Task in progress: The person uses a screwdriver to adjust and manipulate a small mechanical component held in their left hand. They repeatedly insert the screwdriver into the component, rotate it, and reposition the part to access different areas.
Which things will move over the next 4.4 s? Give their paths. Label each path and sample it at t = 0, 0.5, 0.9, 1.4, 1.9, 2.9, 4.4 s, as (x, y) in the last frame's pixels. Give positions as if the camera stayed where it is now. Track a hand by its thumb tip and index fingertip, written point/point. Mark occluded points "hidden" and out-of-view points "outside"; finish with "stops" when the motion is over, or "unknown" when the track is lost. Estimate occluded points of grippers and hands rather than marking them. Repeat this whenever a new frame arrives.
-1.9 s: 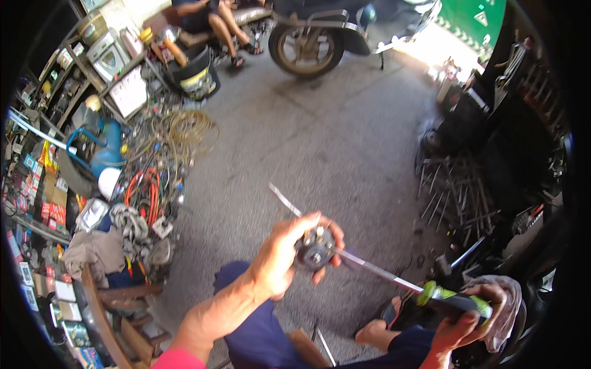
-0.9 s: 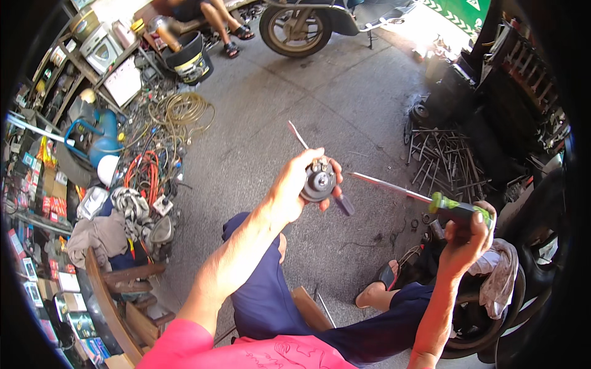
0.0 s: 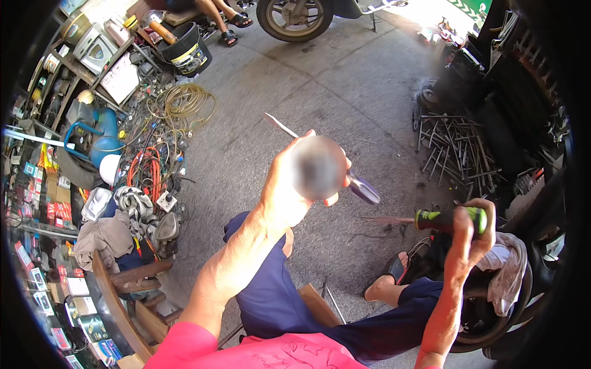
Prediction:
round black horn component: (319, 170) (347, 193) (350, 192) (336, 165) (314, 122) (292, 121) (298, 119)
green and black handled screwdriver: (425, 220) (382, 173) (330, 134) (372, 176) (335, 120) (307, 110) (315, 109)
purple handled flathead screwdriver: (351, 178) (383, 220) (382, 213) (387, 180) (451, 153) (389, 196) (394, 195)
left hand: (305, 130)/(338, 154) (342, 148)/(377, 175) (342, 147)/(376, 168) (309, 124)/(346, 144) (286, 91)/(322, 103) (259, 88)/(301, 102) (312, 126)/(316, 102)
right hand: (462, 206)/(467, 206) (417, 185)/(410, 190) (403, 192)/(392, 200) (403, 200)/(403, 192) (449, 191)/(456, 168) (415, 237)/(423, 212) (419, 234)/(426, 213)

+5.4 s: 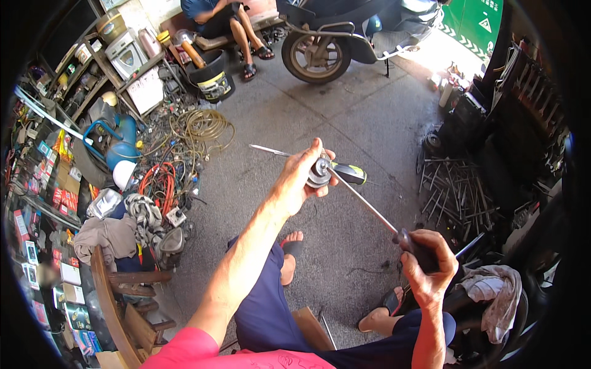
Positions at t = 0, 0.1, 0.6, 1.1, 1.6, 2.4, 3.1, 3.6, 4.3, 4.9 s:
round black horn component: (319, 171) (321, 174) (314, 180) (316, 177) (315, 178) (306, 171) (319, 187) (319, 185) (318, 184) (314, 173)
green and black handled screwdriver: (334, 170) (338, 177) (320, 186) (323, 186) (323, 188) (321, 172) (339, 201) (334, 197) (331, 198) (326, 168)
purple handled flathead screwdriver: (386, 224) (389, 222) (390, 227) (397, 228) (394, 232) (387, 233) (406, 226) (401, 229) (400, 231) (396, 235)
left hand: (313, 140)/(333, 159) (315, 141)/(332, 163) (306, 139)/(322, 173) (298, 136)/(324, 170) (298, 137)/(324, 172) (277, 135)/(321, 163) (288, 139)/(333, 184) (290, 136)/(333, 182) (289, 138)/(331, 180) (294, 166)/(324, 163)
right hand: (404, 256)/(416, 238) (407, 253)/(419, 236) (410, 257)/(424, 239) (419, 262)/(434, 243) (415, 265)/(430, 246) (411, 267)/(427, 251) (435, 252)/(446, 239) (431, 257)/(444, 244) (429, 259)/(442, 248) (420, 270)/(440, 256)

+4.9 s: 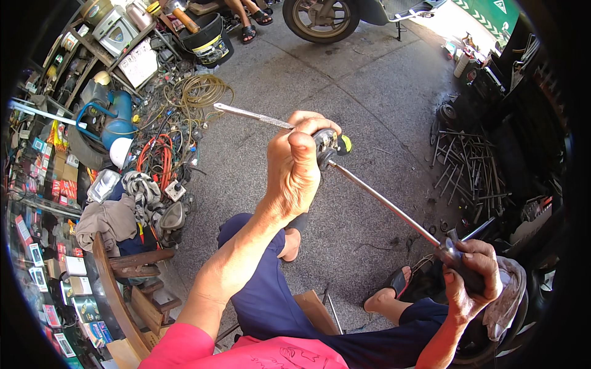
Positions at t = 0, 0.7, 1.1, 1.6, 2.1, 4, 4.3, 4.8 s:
round black horn component: (324, 149) (333, 152) (329, 150) (307, 149) (310, 151) (365, 213) (367, 193) (363, 212)
green and black handled screwdriver: (340, 144) (343, 153) (339, 148) (325, 152) (330, 158) (381, 235) (394, 205) (377, 244)
purple handled flathead screwdriver: (419, 229) (415, 243) (408, 237) (400, 232) (421, 218) (419, 221) (444, 221) (406, 218)
left hand: (297, 145)/(336, 134) (317, 126)/(336, 145) (313, 128)/(335, 142) (299, 105)/(314, 132) (321, 119)/(322, 134) (344, 142)/(385, 212) (325, 128)/(391, 183) (365, 160)/(383, 205)
right hand: (443, 276)/(465, 260) (426, 290)/(451, 265) (426, 280)/(450, 254) (408, 265)/(428, 245) (420, 253)/(430, 239) (390, 255)/(396, 256) (403, 255)/(415, 258) (383, 255)/(387, 239)

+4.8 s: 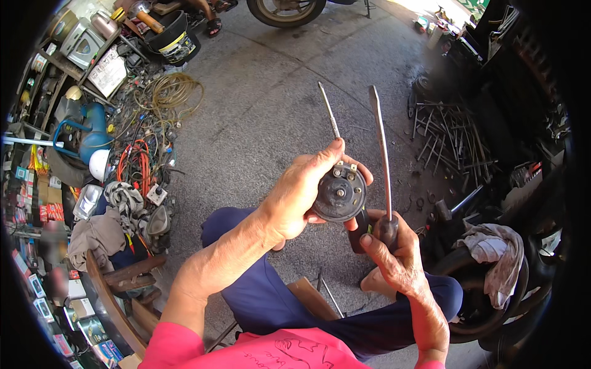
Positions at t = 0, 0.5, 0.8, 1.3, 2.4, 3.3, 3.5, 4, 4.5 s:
round black horn component: (339, 192) (295, 148) (287, 149) (274, 149) (358, 158) (329, 138) (305, 125) (280, 122) (280, 129)
green and black handled screwdriver: (358, 224) (262, 97) (243, 99) (228, 98) (432, 160) (456, 171) (432, 171) (376, 202) (376, 205)
purple handled flathead screwdriver: (388, 194) (377, 215) (371, 220) (382, 213) (403, 167) (340, 174) (317, 163) (230, 113) (227, 120)
left hand: (333, 136)/(361, 182) (265, 108)/(303, 127) (252, 109)/(296, 125) (232, 106)/(287, 118) (347, 141)/(368, 148) (327, 131)/(335, 130) (331, 142)/(315, 103) (307, 137)/(286, 91) (298, 139)/(280, 97)
right hand: (367, 234)/(370, 217) (389, 251)/(402, 218) (385, 254)/(399, 220) (397, 251)/(411, 215) (427, 204)/(402, 204) (433, 207)/(413, 198) (437, 219)/(439, 197) (396, 255)/(409, 216) (393, 254)/(407, 218)

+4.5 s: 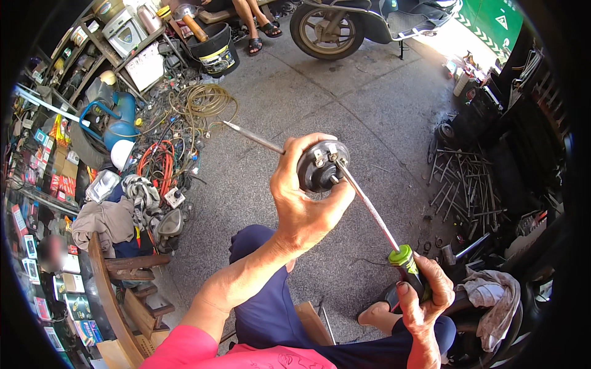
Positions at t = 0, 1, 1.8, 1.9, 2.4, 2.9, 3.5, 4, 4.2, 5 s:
round black horn component: (323, 166) (322, 169) (329, 170) (335, 171) (329, 169) (326, 168) (334, 167) (337, 171) stops
green and black handled screwdriver: (392, 242) (392, 241) (397, 244) (400, 245) (393, 245) (395, 242) (410, 234) (405, 242) (403, 241) (407, 248)
purple handled flathead screwdriver: (278, 149) (277, 151) (293, 176) (300, 175) (291, 155) (289, 147) (341, 199) (305, 148) (304, 147) (298, 163)
left hand: (336, 177)/(328, 139) (333, 180)/(327, 143) (333, 179)/(346, 146) (334, 180)/(349, 148) (335, 183)/(341, 147) (333, 182)/(339, 147) (352, 184)/(349, 156) (356, 188)/(350, 159) (355, 193)/(350, 161) (344, 181)/(346, 149)
right hand: (400, 286)/(416, 255) (401, 285)/(417, 256) (419, 285)/(413, 264) (429, 280)/(408, 271) (418, 282)/(401, 271) (434, 270)/(412, 267) (441, 271)/(442, 261) (433, 279)/(441, 265) (430, 282)/(441, 265) (435, 282)/(443, 270)

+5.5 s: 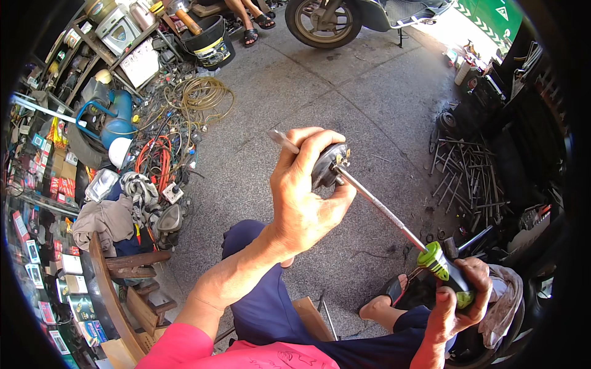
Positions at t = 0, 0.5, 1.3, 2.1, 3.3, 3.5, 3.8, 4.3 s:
green and black handled screwdriver: (413, 239) (420, 238) (430, 237) (432, 234) (429, 239) (428, 238) (427, 237) (423, 232)
purple handled flathead screwdriver: (292, 147) (285, 140) (296, 144) (284, 144) (283, 151) (284, 150) (281, 153) (288, 172)
left hand: (340, 176)/(342, 139) (351, 181)/(339, 148) (378, 195)/(352, 152) (371, 185)/(337, 142) (365, 188)/(336, 139) (367, 188)/(336, 139) (367, 187)/(336, 138) (371, 192)/(341, 141)
right hand: (439, 294)/(464, 268) (455, 292)/(474, 265) (469, 290)/(481, 264) (471, 282)/(478, 263) (462, 289)/(478, 266) (461, 286)/(477, 266) (462, 283)/(475, 265) (475, 263)/(469, 253)

